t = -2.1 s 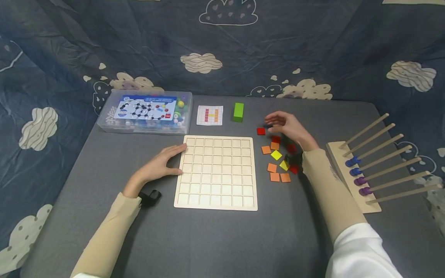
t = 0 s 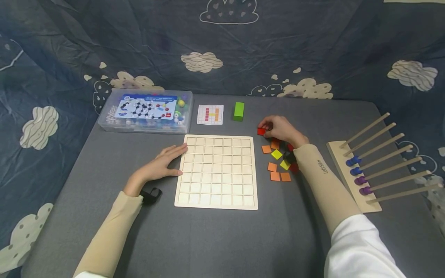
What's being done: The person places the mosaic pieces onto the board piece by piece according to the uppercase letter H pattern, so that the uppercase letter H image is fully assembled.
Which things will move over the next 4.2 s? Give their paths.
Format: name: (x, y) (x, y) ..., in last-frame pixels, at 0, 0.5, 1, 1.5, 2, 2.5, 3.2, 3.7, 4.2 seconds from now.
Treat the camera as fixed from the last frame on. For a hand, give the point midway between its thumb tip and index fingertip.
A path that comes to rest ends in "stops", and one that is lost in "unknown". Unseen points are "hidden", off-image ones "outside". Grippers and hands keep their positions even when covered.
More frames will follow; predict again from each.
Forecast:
red square tile: (261, 131) (247, 135) (215, 147) (211, 149) stops
right hand: (268, 131) (253, 136) (223, 147) (218, 150) (216, 150) (237, 140) (285, 130) (284, 136) (283, 139)

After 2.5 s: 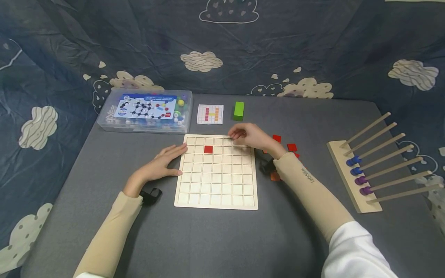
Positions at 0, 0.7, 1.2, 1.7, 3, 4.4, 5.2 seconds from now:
red square tile: (277, 138) (277, 138) (277, 138) (277, 138) (232, 148) (208, 158) (208, 158)
right hand: (237, 139) (285, 130) (285, 135) (283, 138) (239, 145) (238, 143) (298, 139)

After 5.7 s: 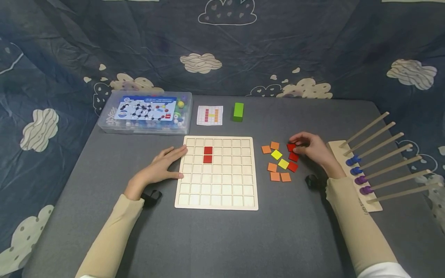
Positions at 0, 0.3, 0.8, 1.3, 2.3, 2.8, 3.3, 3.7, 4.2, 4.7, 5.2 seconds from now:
red square tile: (291, 147) (292, 147) (289, 146) (260, 150) (207, 169) stops
right hand: (297, 144) (297, 145) (296, 143) (266, 146) (215, 165) (228, 158) (274, 148) (297, 147) (298, 152) (299, 154) (292, 149)

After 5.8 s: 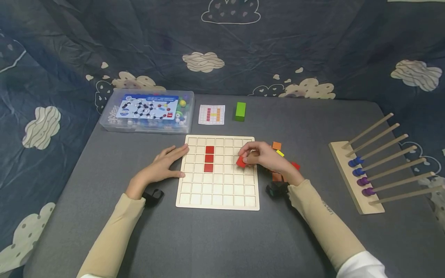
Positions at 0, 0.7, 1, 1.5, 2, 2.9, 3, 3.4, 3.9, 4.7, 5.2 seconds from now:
red square tile: (241, 161) (209, 177) stops
red square tile: (296, 166) (296, 166) (296, 166) (296, 166) (295, 166) (293, 166) (293, 166) (295, 165) (295, 164) (247, 171) (217, 184)
right hand: (248, 158) (217, 173) (216, 173) (221, 171) (262, 158) (297, 162) (297, 163) (298, 165) (298, 163) (253, 169) (222, 180)

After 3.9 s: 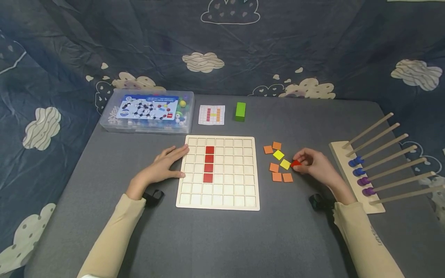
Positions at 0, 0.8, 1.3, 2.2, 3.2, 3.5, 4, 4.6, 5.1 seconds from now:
red square tile: (296, 164) (247, 171) (217, 184) (207, 188) stops
right hand: (298, 163) (253, 169) (222, 180) (214, 184) (283, 154) (292, 154) (290, 160) (290, 164) (283, 158)

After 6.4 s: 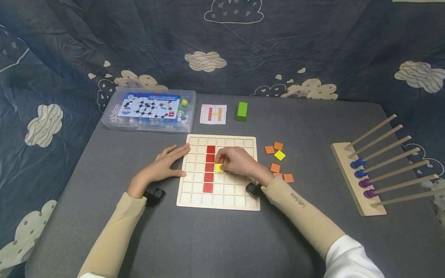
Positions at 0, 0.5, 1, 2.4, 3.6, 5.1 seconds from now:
yellow square tile: (280, 155) (280, 155) hidden (282, 158) (234, 166) (229, 168)
right hand: (226, 165) (229, 164) (257, 153) (286, 157) (242, 163) (267, 143)

